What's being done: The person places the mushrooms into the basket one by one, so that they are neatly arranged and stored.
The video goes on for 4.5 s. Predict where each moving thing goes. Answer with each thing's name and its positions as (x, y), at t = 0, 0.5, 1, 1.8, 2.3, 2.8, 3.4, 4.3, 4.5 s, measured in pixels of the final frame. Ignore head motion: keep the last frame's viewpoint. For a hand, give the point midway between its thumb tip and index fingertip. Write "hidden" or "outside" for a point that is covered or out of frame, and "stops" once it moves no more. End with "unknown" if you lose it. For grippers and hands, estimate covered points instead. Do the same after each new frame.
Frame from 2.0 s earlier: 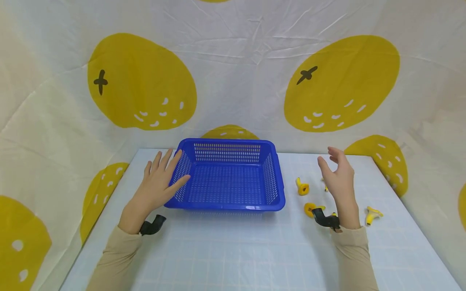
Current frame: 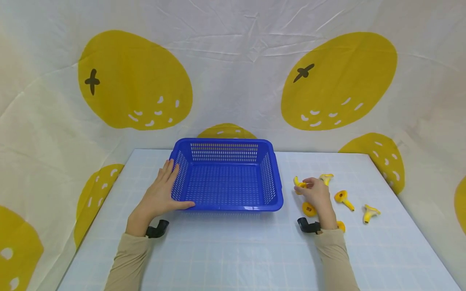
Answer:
yellow chanterelle mushroom: (300, 184) (300, 184) (301, 181) (301, 174) (302, 169) (303, 165) (301, 164) (297, 166) (294, 165)
right hand: (301, 186) (301, 186) (302, 183) (305, 174) (307, 167) (309, 163) (309, 159) (305, 159) (302, 158)

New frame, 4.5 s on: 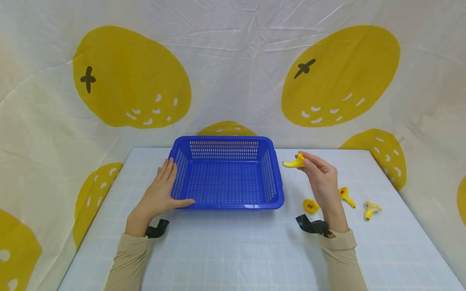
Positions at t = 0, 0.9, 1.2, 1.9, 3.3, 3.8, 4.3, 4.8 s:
yellow chanterelle mushroom: (296, 162) (274, 143) (266, 139) (241, 130) (214, 138) (208, 148) (208, 156) (209, 162)
right hand: (303, 156) (279, 135) (271, 131) (246, 121) (215, 131) (207, 143) (206, 152) (207, 158)

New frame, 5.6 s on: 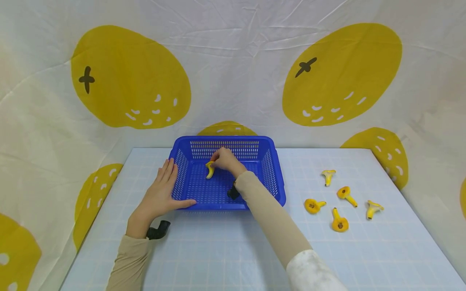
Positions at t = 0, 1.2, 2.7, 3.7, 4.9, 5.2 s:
right hand: (209, 166) (210, 168) (209, 167) (207, 167) (220, 146) (230, 143)

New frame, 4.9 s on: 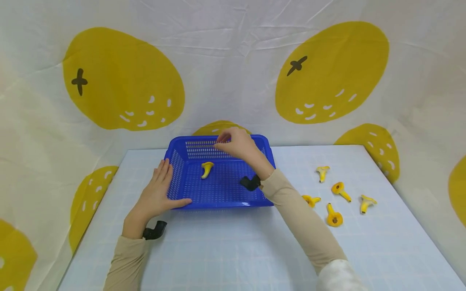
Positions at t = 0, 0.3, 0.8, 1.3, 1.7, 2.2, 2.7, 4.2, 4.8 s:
right hand: (214, 145) (223, 142) (257, 133) (299, 138) (326, 151) (328, 164) (328, 172) (326, 176) (327, 177)

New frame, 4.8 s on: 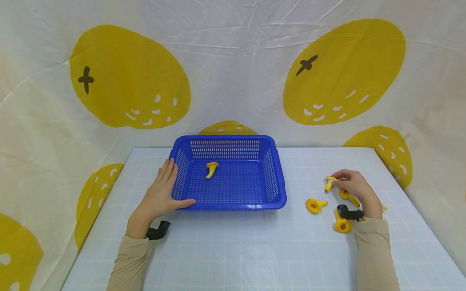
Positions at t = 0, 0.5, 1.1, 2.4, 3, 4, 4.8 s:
pale yellow chanterelle mushroom: (330, 183) (332, 181) (338, 173) (324, 159) (305, 149) (264, 136) (241, 141)
right hand: (334, 181) (336, 179) (340, 171) (331, 156) (308, 145) (266, 132) (241, 138)

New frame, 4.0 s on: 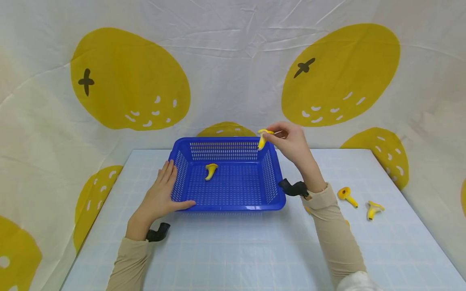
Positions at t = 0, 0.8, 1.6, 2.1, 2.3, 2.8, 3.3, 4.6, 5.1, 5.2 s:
pale yellow chanterelle mushroom: (263, 137) (240, 143) (230, 155) (227, 167) (227, 169) stops
right hand: (264, 133) (240, 139) (228, 152) (225, 164) (225, 167) stops

